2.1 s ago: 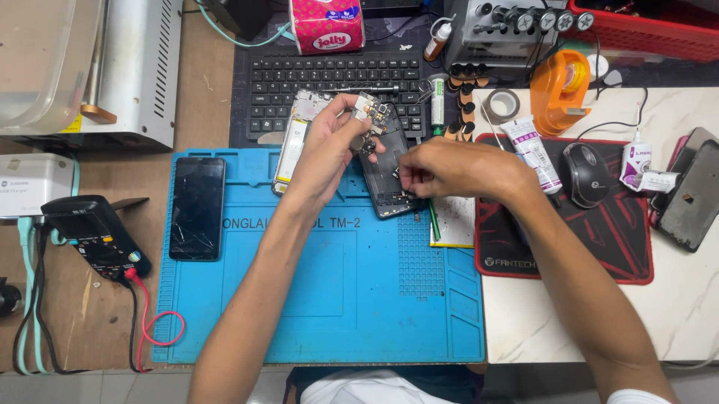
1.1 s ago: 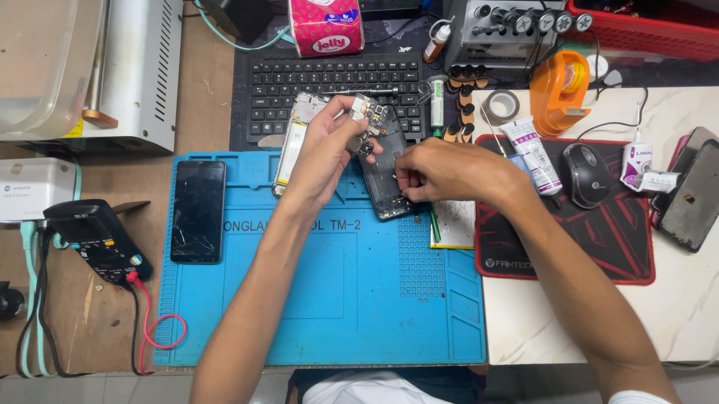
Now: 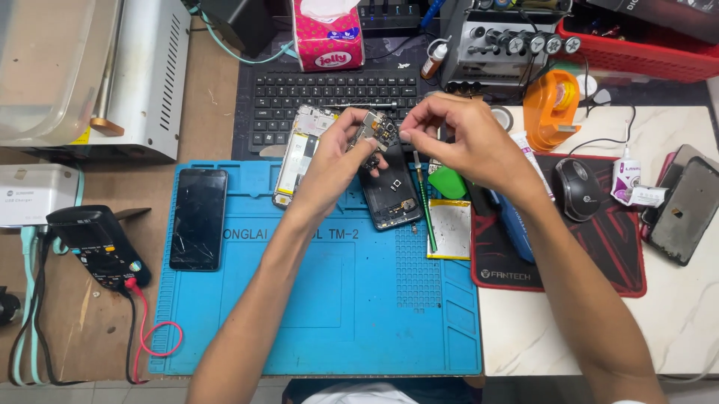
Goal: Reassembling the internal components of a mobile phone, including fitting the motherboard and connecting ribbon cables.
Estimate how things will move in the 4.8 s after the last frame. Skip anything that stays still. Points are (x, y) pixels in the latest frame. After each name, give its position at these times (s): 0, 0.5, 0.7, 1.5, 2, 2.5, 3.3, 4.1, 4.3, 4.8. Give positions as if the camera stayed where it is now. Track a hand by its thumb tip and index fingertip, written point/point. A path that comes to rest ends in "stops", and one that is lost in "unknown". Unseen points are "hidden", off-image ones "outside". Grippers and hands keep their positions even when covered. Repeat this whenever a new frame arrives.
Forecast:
phone motherboard: (374, 132) (375, 135) (375, 135) (365, 136) (373, 136) (379, 140) (391, 145) (424, 144) (433, 142) (464, 129)
small square metal part: (397, 184) (397, 184) (397, 184) (397, 184) (395, 187) (401, 206) (406, 199) (410, 200) (411, 199) hidden
left hand: (374, 143)/(383, 123) (382, 147)/(391, 121) (382, 147)/(390, 122) (373, 145)/(376, 129) (380, 143)/(381, 126) (388, 148)/(389, 130) (403, 158)/(404, 136) (430, 156)/(432, 134) (438, 154)/(440, 134) (471, 143)/(470, 122)
right hand: (406, 138)/(406, 135) (401, 138)/(400, 137) (402, 138)/(402, 137) (405, 151)/(404, 147) (401, 195)/(398, 186) (422, 228)/(411, 226) (416, 231)/(410, 232) (420, 231)/(417, 228) (419, 225)/(416, 228) (461, 232)/(462, 219)

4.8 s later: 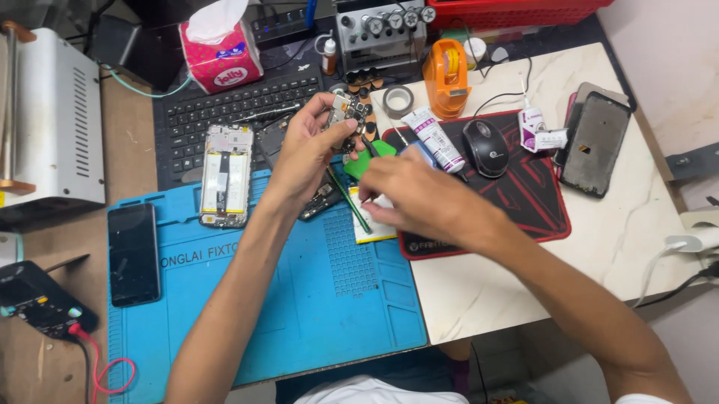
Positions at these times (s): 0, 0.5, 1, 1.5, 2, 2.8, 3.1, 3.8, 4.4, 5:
phone motherboard: (347, 113) (550, 81) (537, 73) (482, 82) (318, 117) (272, 132) (287, 117) (290, 116) (283, 117) (282, 104)
phone frame with battery: (226, 176) (226, 176) (226, 176) (226, 176) (226, 176) (226, 176) (249, 176) (252, 182) (281, 172) (302, 179)
left hand: (356, 125)/(353, 105) (557, 91)/(551, 82) (545, 83)/(539, 74) (487, 89)/(485, 75) (330, 125)/(320, 113) (230, 138)/(270, 139) (228, 156)/(216, 147) (246, 167)/(229, 160) (260, 162)/(257, 151) (280, 170)/(278, 154)
right hand: (371, 211)/(369, 198) (574, 105)/(577, 103) (566, 89)/(555, 93) (507, 72)/(504, 76) (325, 98)/(332, 104) (290, 134)/(294, 118) (295, 117)/(281, 82) (302, 125)/(295, 72) (282, 129)/(274, 114) (298, 115)/(287, 62)

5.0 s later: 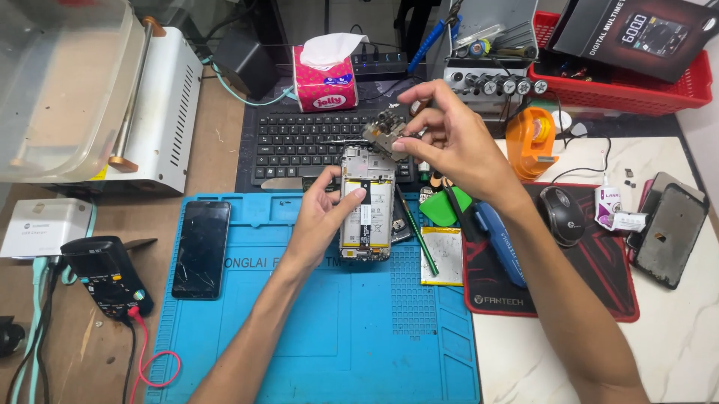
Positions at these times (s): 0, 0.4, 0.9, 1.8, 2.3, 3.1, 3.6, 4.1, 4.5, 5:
phone motherboard: (386, 134) (373, 155) (371, 164) (359, 164) (344, 158) (344, 156) (341, 155) (351, 160) stops
left hand: (365, 193)/(361, 177) (367, 193)/(367, 176) (367, 191)/(368, 178) (347, 178)/(350, 189) (332, 175)/(334, 184) (332, 173)/(337, 180) (329, 172)/(334, 179) (340, 175)/(349, 181) stops
right hand: (399, 147)/(401, 98) (387, 153)/(379, 136) (381, 158)/(373, 144) (379, 155)/(381, 130) (361, 192)/(361, 155) (370, 164)/(365, 146) (364, 158)/(364, 129) (370, 150)/(370, 131) (374, 151)/(376, 132) (369, 162)/(365, 149)

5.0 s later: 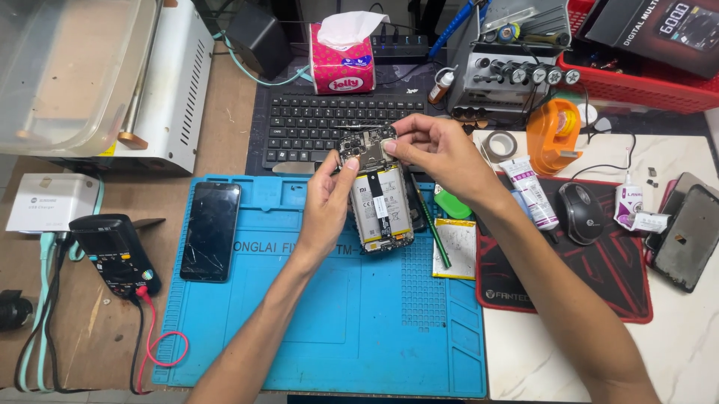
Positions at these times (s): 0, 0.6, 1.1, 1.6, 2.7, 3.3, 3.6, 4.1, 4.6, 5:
phone motherboard: (366, 148) (338, 132) (356, 141) (360, 142) (361, 142) (356, 135) (342, 129) (324, 120) (306, 127) (310, 131)
phone frame with battery: (376, 189) (357, 169) (366, 180) (370, 181) (369, 182) (365, 179) (354, 170) (345, 158) (328, 159) (329, 162)
left hand: (356, 161)/(368, 166) (327, 153)/(337, 150) (371, 169)/(354, 155) (371, 170)/(358, 156) (370, 169)/(360, 153) (361, 164)/(355, 151) (347, 154)/(340, 146) (343, 159)/(325, 137) (322, 149)/(305, 138) (323, 151)/(308, 140)
right hand: (387, 149)/(383, 135) (370, 197)/(373, 163) (367, 190)/(379, 148) (374, 157)/(372, 155) (376, 154)/(380, 158) (387, 135)/(375, 148) (368, 181)/(365, 156) (374, 156)/(373, 124) (365, 188)/(361, 175) (365, 189)/(360, 183)

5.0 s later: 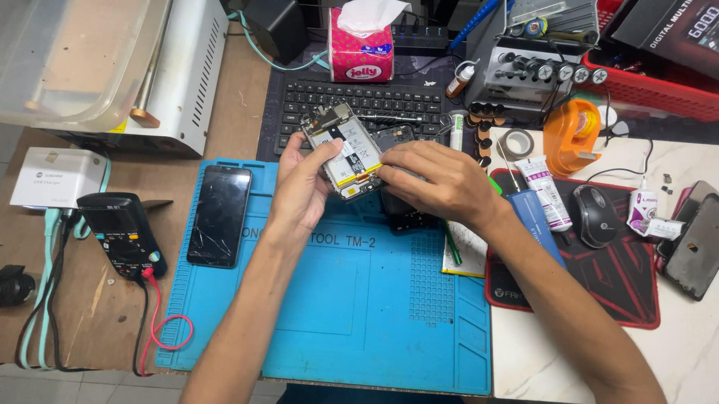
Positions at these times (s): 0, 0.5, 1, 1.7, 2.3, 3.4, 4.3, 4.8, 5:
phone motherboard: (327, 119) (323, 120) (323, 118) (320, 110) (320, 111) (347, 87) (358, 96) (374, 107) (365, 113)
phone frame with battery: (346, 151) (343, 151) (343, 151) (341, 146) (341, 146) (348, 131) (357, 140) (369, 149) (363, 154)
black speaker module: hidden hidden hidden hidden hidden (412, 215) (409, 208) (402, 171) (387, 172)
left hand: (340, 140)/(324, 128) (338, 140)/(322, 131) (339, 139)/(321, 128) (339, 137)/(319, 123) (338, 139)/(319, 124) (352, 145)/(332, 111) (361, 148)/(374, 133) (390, 161)/(392, 156) (379, 157)/(382, 165)
right hand: (382, 180)/(378, 174) (386, 174)/(381, 173) (386, 176)/(379, 176) (385, 176)/(381, 170) (383, 177)/(381, 171) (426, 217)/(418, 203) (423, 214)/(420, 204) (420, 188)/(407, 177) (406, 183)/(396, 172)

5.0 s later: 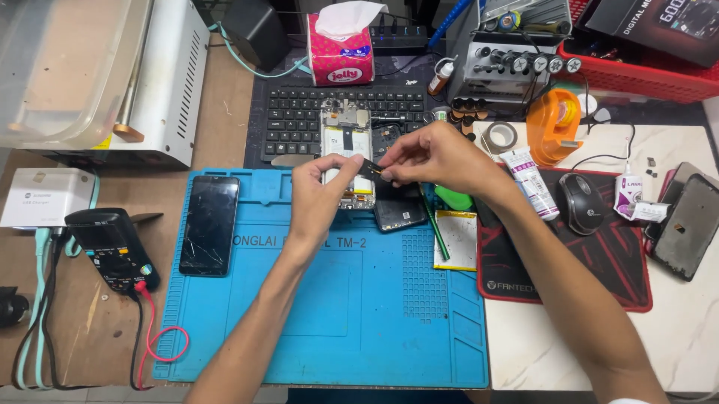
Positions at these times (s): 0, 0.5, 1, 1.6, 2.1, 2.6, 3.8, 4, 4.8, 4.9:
phone motherboard: (346, 114) (330, 119) (328, 111) (337, 103) (340, 88) (355, 88) (339, 83) (327, 75) (309, 70) (310, 72)
phone frame with battery: (347, 155) (337, 155) (336, 149) (343, 145) (344, 133) (360, 135) (351, 127) (343, 119) (331, 114) (333, 115)
black speaker module: (372, 171) (359, 163) (367, 159) (362, 148) (391, 133) (369, 146) (362, 178) (363, 173) (358, 168) (361, 167)
left hand: (362, 156)/(367, 165) (342, 151)/(348, 164) (345, 145)/(351, 156) (339, 137)/(357, 146) (345, 156)/(315, 115) (358, 157)/(351, 123) (354, 189)/(334, 113) (351, 185)/(323, 108) (355, 180)/(313, 105) (353, 181)/(315, 114)
right hand: (391, 181)/(381, 170) (380, 162)/(379, 160) (397, 161)/(394, 165) (377, 158)/(368, 140) (390, 141)/(387, 125) (379, 161)/(371, 149) (374, 171)/(367, 160) (373, 154)/(370, 135) (371, 160)/(375, 169) (372, 155)/(377, 167)

